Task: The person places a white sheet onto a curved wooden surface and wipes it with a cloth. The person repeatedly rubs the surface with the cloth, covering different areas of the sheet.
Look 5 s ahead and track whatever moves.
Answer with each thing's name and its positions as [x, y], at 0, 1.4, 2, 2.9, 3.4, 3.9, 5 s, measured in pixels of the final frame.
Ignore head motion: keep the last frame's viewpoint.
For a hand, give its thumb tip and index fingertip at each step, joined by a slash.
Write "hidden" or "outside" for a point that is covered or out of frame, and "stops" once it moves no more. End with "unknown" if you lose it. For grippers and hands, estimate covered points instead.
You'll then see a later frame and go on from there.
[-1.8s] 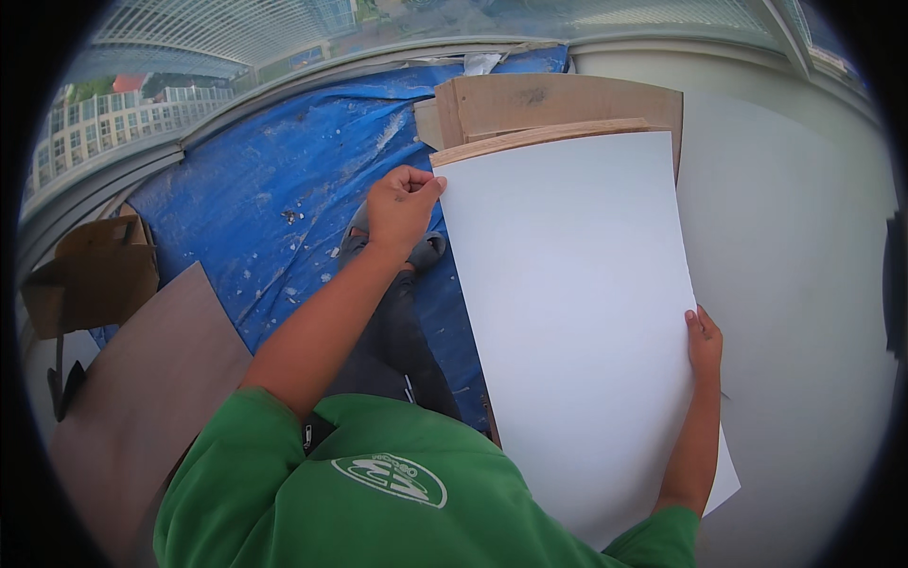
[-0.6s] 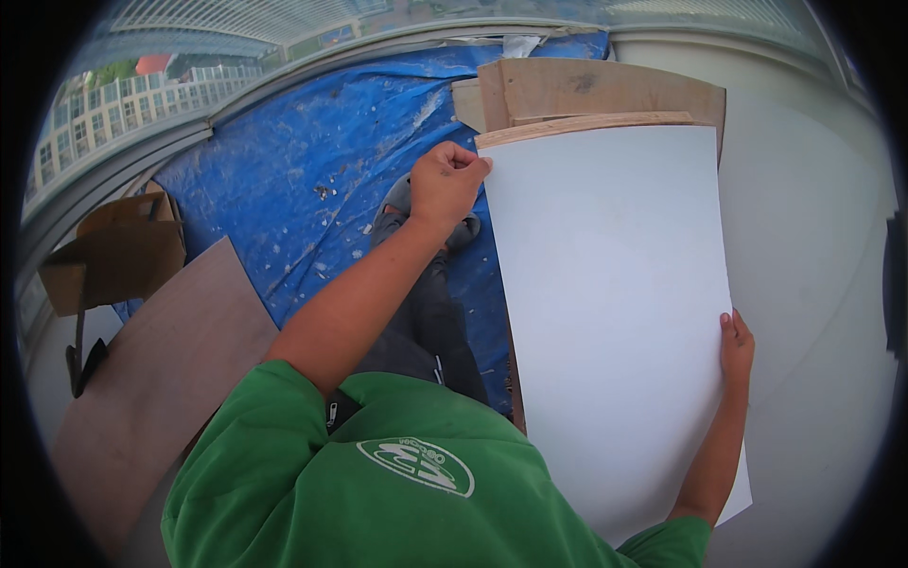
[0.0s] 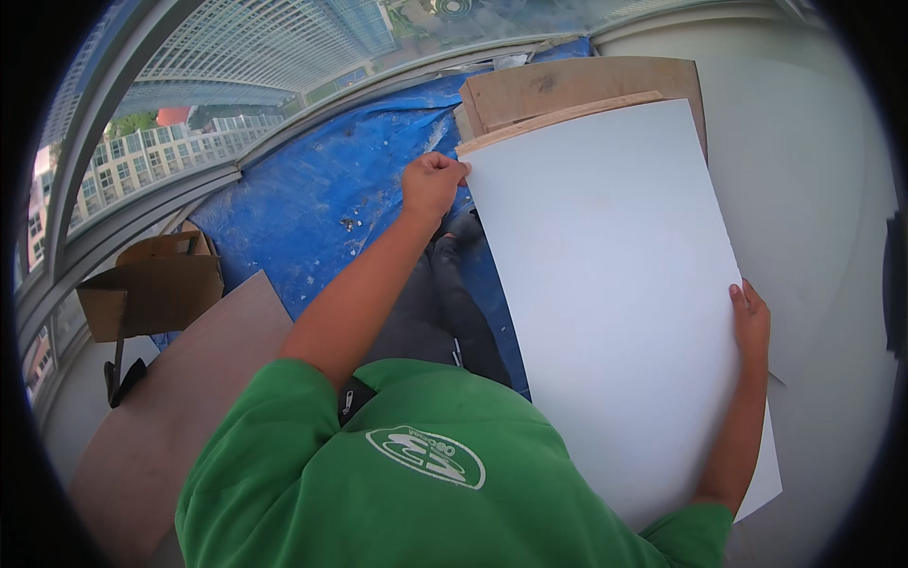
white laminate sheet: [624, 305] [624, 304] [622, 303] [619, 283] [618, 281] stops
left hand: [466, 166]/[459, 171] [478, 174]/[465, 186] [476, 175]/[464, 186] [467, 148]/[475, 146] [450, 162]/[456, 161] [463, 176]/[453, 182] [494, 157]/[494, 149]
right hand: [735, 284]/[745, 281] [745, 300]/[752, 299] [745, 300]/[754, 301] [745, 299]/[754, 300] [747, 295]/[756, 296] [745, 291]/[754, 293] [742, 291]/[750, 287]

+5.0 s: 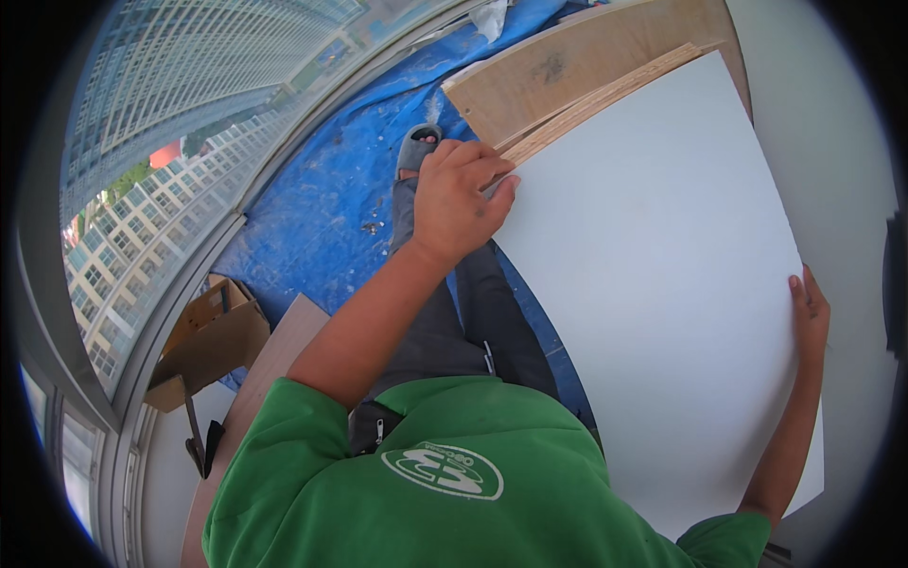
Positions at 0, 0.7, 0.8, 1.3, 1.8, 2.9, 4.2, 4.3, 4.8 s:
left hand: [508, 182]/[507, 173] [465, 197]/[467, 188] [459, 203]/[456, 198] [480, 198]/[455, 205] [528, 168]/[529, 153] [555, 138]/[573, 126] [590, 120]/[602, 107] [624, 99]/[631, 86] [677, 76]/[675, 63]

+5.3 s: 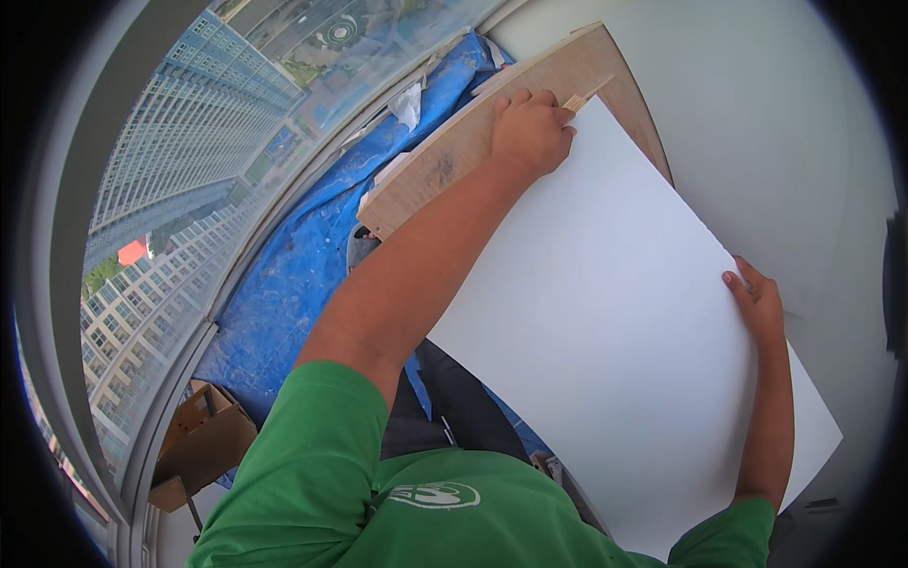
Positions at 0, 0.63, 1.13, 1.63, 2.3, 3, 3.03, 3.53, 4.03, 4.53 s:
white laminate sheet: [616, 328] [616, 329] [614, 322] [607, 347] [611, 345] [610, 344] [610, 343] [612, 343] [614, 327] [622, 320]
left hand: [568, 133]/[567, 121] [566, 133]/[564, 124] [550, 140]/[546, 112] [414, 311]/[414, 314] [398, 284]/[389, 268] [459, 254]/[457, 216] [466, 246]/[463, 207] [464, 265]/[448, 222] [525, 379]/[525, 389] [524, 366]/[538, 363]
right hand: [728, 273]/[733, 260] [728, 270]/[736, 254] [724, 267]/[734, 250] [719, 264]/[729, 246] [719, 263]/[728, 247] [715, 267]/[727, 253] [715, 267]/[727, 253] [713, 262]/[725, 249] [712, 248]/[718, 234] [721, 246]/[724, 225]

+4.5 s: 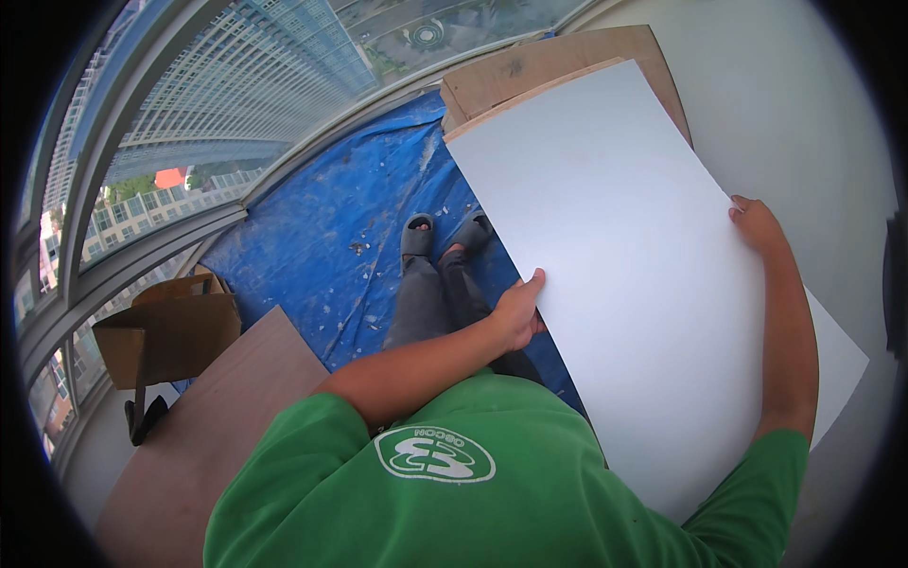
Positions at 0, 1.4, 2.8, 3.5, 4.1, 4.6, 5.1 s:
white laminate sheet: [638, 253] [653, 313] [647, 314] [643, 304] [636, 291] [637, 288] [667, 310]
left hand: [540, 269]/[552, 280] [527, 248]/[542, 249] [539, 360]/[535, 345] [531, 358]/[525, 349] [519, 357]/[512, 348] [517, 363]/[509, 353] [592, 371]/[579, 355]
right hand: [732, 208]/[737, 198] [813, 360]/[801, 344] [727, 346]/[718, 339] [711, 339]/[707, 336] [698, 336]/[694, 337] stops

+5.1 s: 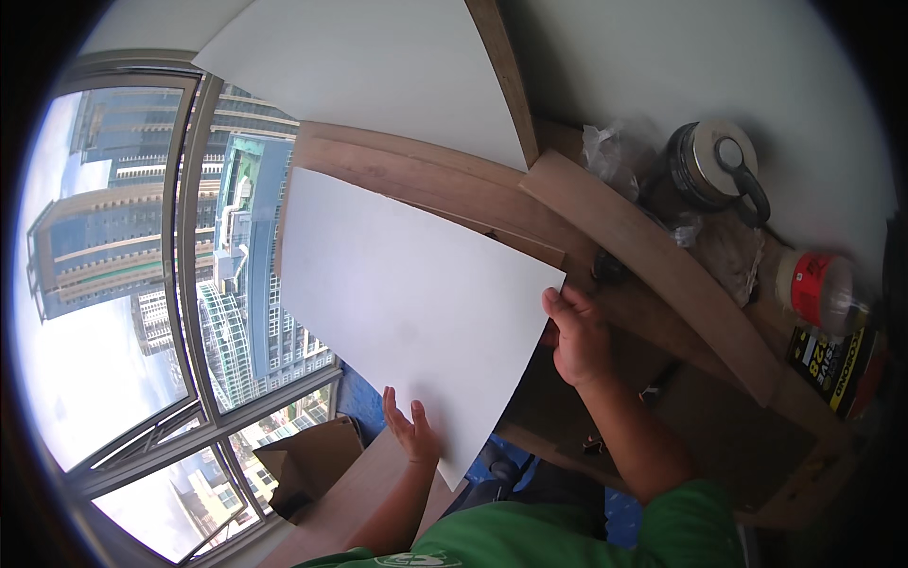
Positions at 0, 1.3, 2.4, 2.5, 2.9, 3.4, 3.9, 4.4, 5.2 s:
white laminate sheet: [404, 301] [404, 296] [410, 293] [410, 291] [411, 292] [413, 294] [415, 291] stops
left hand: [416, 401]/[391, 388] [521, 353]/[522, 307] [527, 344]/[537, 297] [531, 342]/[540, 296] [537, 343]/[539, 297] [532, 341]/[540, 294] [537, 337]/[542, 292] [547, 334]/[547, 292] [567, 328]/[558, 289]
right hand: [549, 289]/[532, 290] [546, 304]/[563, 255] [558, 300]/[566, 251] [556, 300]/[564, 251] [559, 300]/[567, 251] [557, 295]/[564, 252] [556, 299]/[563, 253] [562, 304]/[563, 255] [577, 322]/[587, 278]

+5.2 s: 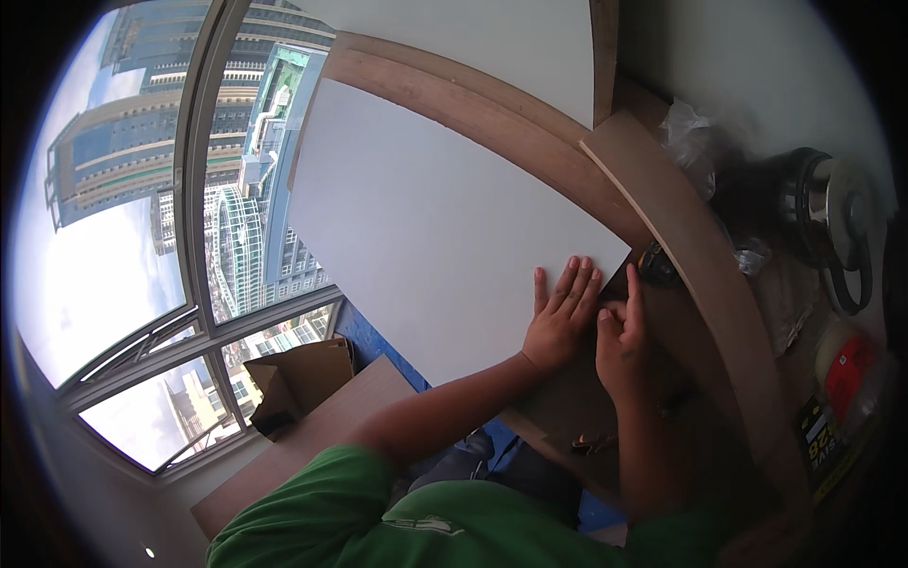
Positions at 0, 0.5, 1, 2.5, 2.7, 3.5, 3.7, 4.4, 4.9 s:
white laminate sheet: [440, 234] [427, 237] [404, 250] [383, 233] [383, 233] [387, 228] [415, 220] [404, 225] [395, 219]
left hand: [592, 315]/[593, 270] [601, 323]/[607, 262] [517, 358]/[500, 318] [315, 373]/[321, 354] [296, 331]/[304, 317] [312, 192]/[320, 188] [324, 192]/[332, 184] [324, 204]/[328, 181] [374, 197]/[387, 168]
right hand: [605, 313]/[628, 268] [640, 321]/[658, 286] [520, 287]/[526, 250] [479, 428]/[496, 419] [457, 389]/[472, 384] [436, 333]/[457, 324] [434, 326]/[454, 314] [430, 327]/[446, 315] [399, 334]/[410, 332]

